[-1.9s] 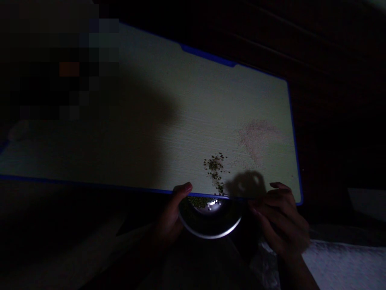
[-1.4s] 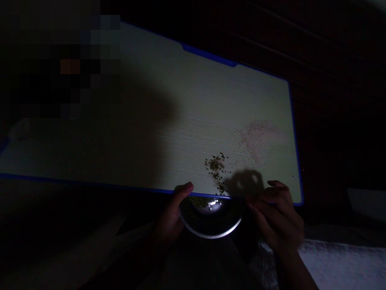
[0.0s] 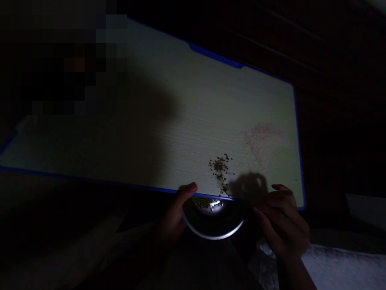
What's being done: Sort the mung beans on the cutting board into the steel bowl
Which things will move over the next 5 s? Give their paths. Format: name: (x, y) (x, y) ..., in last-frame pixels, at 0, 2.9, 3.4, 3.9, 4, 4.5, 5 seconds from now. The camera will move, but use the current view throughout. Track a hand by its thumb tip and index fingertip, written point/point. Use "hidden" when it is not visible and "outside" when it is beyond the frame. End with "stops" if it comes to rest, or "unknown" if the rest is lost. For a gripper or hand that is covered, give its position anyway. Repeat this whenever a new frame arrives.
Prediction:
small clear plastic spoon: (240, 201) (235, 193) (233, 197) (235, 200) (236, 201) (225, 192) (241, 190)
right hand: (256, 209)/(254, 208) (252, 206)/(248, 204) (252, 209)/(249, 206) (254, 213)/(250, 211) (253, 212)/(249, 211) (244, 207)/(240, 204) (254, 200)/(252, 198)

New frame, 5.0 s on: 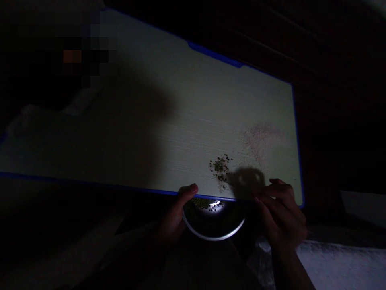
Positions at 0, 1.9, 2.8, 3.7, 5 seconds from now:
right hand: (255, 200)/(253, 199) (257, 205)/(254, 203) (261, 208)/(258, 208) (259, 208)/(257, 208) (262, 207)/(261, 205)

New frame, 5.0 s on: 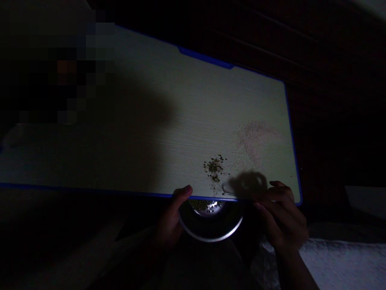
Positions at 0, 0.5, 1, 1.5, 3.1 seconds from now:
small clear plastic spoon: (239, 194) (231, 196) (241, 185) (241, 179) (239, 195)
right hand: (258, 206)/(255, 203) (251, 207)/(246, 205) (257, 196)/(254, 193) (260, 189)/(257, 186) (258, 205)/(250, 202)

